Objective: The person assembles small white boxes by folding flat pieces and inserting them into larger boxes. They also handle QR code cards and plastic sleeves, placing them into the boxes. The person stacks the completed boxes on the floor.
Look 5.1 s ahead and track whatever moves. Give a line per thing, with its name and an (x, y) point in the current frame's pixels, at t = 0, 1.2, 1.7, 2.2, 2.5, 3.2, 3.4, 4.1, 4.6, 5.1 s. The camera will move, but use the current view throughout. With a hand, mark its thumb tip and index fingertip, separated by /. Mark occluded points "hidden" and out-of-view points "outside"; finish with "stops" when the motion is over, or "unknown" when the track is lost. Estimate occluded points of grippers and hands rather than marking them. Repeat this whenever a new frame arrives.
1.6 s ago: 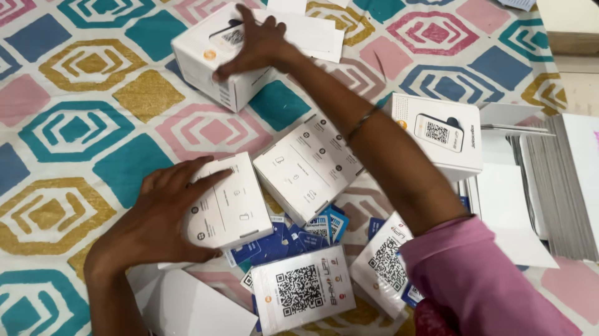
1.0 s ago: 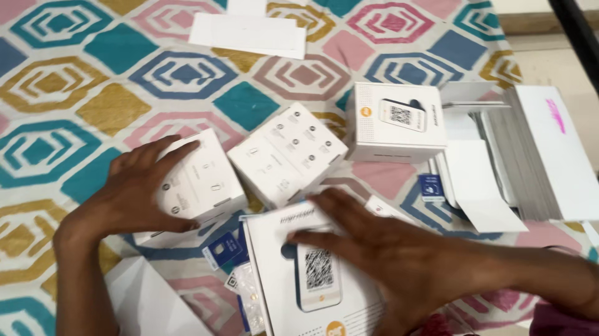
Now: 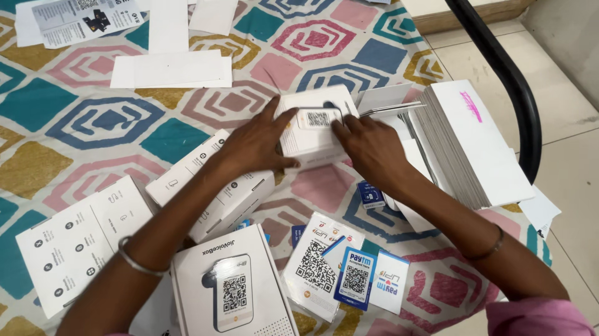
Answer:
white JioVoiceBox box: (211, 187) (211, 187) (211, 187) (211, 187) (211, 187) (211, 187) (211, 187) (211, 187) (217, 188) (234, 158)
white JioVoiceBox box: (316, 125) (308, 78) (311, 75) (315, 76) (318, 74) (319, 74) (319, 75) (323, 80) stops
left hand: (294, 170)/(293, 106) (290, 113)/(282, 69) (288, 107)/(266, 73) (295, 98)/(285, 68) (294, 98)/(280, 68) (294, 98)/(278, 70) (296, 97)/(280, 69) (286, 112)/(288, 87) (189, 254)/(196, 157) (180, 141)/(168, 114)
right hand: (353, 150)/(339, 123) (324, 135)/(316, 92) (312, 130)/(308, 91) (304, 138)/(309, 92) (302, 139)/(312, 92) (302, 140)/(313, 91) (302, 140)/(313, 91) (285, 151)/(289, 108) (262, 205)/(251, 162) (292, 140)/(284, 120)

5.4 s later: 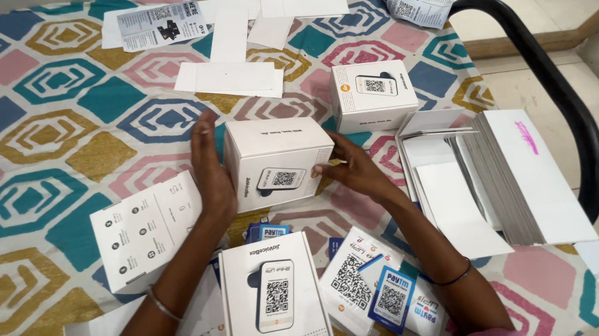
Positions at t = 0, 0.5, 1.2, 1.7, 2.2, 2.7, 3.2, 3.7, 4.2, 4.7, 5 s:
white JioVoiceBox box: (277, 163) (287, 117) (291, 113) (290, 111) (293, 114) (288, 108) (287, 113) (296, 99) (301, 99) (306, 95) (311, 93)
white JioVoiceBox box: (374, 94) (374, 94) (374, 94) (374, 94) (374, 94) (374, 94) (374, 94) (374, 94) (378, 92) (383, 88) (389, 86)
flat white card sheets: (229, 79) (229, 79) (232, 75) (233, 80) (203, 107) (273, 163) (288, 201) stops
left hand: (207, 129)/(210, 111) (237, 86)/(244, 81) (230, 94)/(240, 56) (229, 107)/(239, 67) (213, 125)/(194, 79) (222, 190)/(242, 132) (271, 158)/(248, 98) (276, 132)/(268, 80) (280, 130)/(264, 84) (285, 125)/(268, 79) (290, 124)/(275, 77)
right hand: (317, 169)/(316, 133) (313, 152)/(320, 108) (308, 150)/(328, 142) (311, 143)/(327, 141) (315, 142)/(327, 129) (337, 137)/(324, 121) (322, 143)/(323, 121) (333, 136)/(333, 106) (354, 125)/(359, 98) (355, 125)/(362, 95) (358, 125)/(367, 94)

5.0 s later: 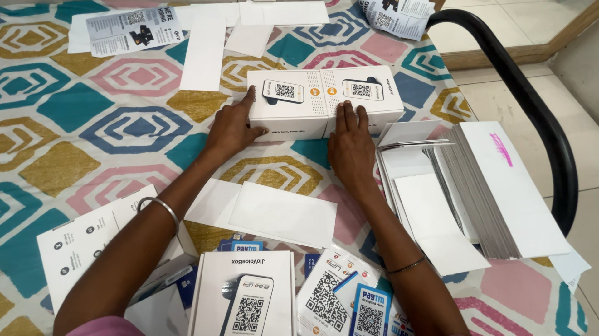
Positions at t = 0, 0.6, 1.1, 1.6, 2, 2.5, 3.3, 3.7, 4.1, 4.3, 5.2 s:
white JioVoiceBox box: (245, 297) (245, 297) (245, 297) (245, 297) (245, 297) (245, 297) (245, 297) (245, 297) (245, 297) (245, 297) (255, 318)
white JioVoiceBox box: (287, 104) (297, 107) (297, 107) (295, 106) (297, 102) (311, 101) (379, 96) (388, 96) (385, 98) (384, 100) (381, 94)
white JioVoiceBox box: (363, 98) (370, 99) (371, 98) (369, 97) (371, 94) (382, 94) (447, 92) (456, 93) (452, 94) (447, 93) (461, 108)
left hand: (265, 134)/(250, 86) (275, 136)/(260, 91) (274, 136)/(260, 92) (272, 137)/(260, 94) (277, 136)/(252, 85) (294, 134)/(279, 99) (345, 133)/(339, 91) (354, 132)/(348, 91) (353, 133)/(346, 92) (351, 142)/(349, 120) outside/(210, 306)
right hand: (334, 136)/(342, 106) (339, 134)/(350, 107) (335, 136)/(344, 110) (332, 136)/(344, 110) (325, 142)/(341, 107) (450, 76)/(448, 69) (464, 71)/(486, 95) (482, 67)/(483, 84) (466, 81)/(490, 103) (454, 86)/(466, 100) (313, 304)/(273, 250)

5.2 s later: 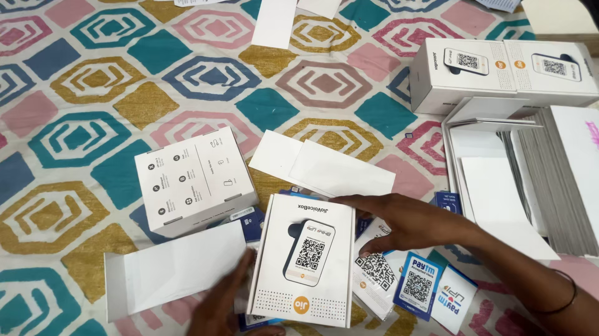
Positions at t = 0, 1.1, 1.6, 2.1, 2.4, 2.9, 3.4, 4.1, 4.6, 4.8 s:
white JioVoiceBox box: (304, 259) (567, 51) (586, 47) (591, 39) (598, 36) (596, 37) outside (597, 40) stops
left hand: (271, 281)/(264, 241) (527, 70)/outside (534, 84)/outside (534, 78)/outside (544, 66)/outside (542, 64)/outside (565, 68)/(587, 20) (568, 58)/(590, 20) stops
right hand: (365, 255)/(332, 200) outside outside outside outside outside outside outside outside outside

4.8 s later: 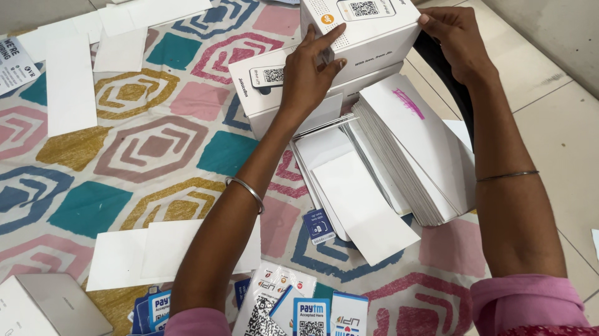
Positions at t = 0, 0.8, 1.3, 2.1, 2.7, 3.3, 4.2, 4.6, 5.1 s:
white JioVoiceBox box: (49, 306) (49, 306) (49, 306) (49, 306) (49, 306) (49, 306) (49, 306) (71, 312) (99, 293)
stack of flat white cards with pink mark: (418, 149) (418, 149) (418, 149) (430, 143) (427, 144) (425, 144) (416, 157) stops
left hand: (346, 61)/(343, 24) (337, 60)/(327, 19) (339, 59)/(320, 14) (429, 185)/(388, 127) (435, 193)/(395, 130) (435, 195)/(391, 132) outside/(129, 319) outside outside
right hand: (419, 19)/(411, 15) (418, 21)/(416, 16) (430, 16)/(422, 13) (458, 125)/(461, 112) (461, 139)/(464, 154) (449, 145)/(458, 141) (170, 314)/(150, 279) outside/(56, 301) outside/(94, 291)

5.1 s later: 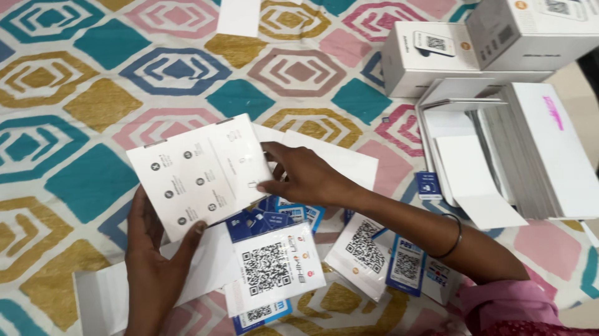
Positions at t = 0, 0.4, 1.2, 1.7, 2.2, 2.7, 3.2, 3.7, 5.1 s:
white JioVoiceBox box: (200, 175) (271, 124) (423, 26) (413, 33) (422, 31) (421, 32) (420, 33) (422, 31) hidden
left hand: (200, 226)/(145, 183) (253, 183)/(237, 168) (406, 63)/(435, 8) (417, 62)/(427, 22) (430, 56)/(436, 21) (432, 55)/(437, 20) (432, 57)/(437, 22) (430, 58)/(436, 21) (235, 321)/(198, 262)
right hand: (262, 188)/(258, 151) (399, 137)/(388, 79) (499, 48)/outside (503, 25)/(487, 24) unknown

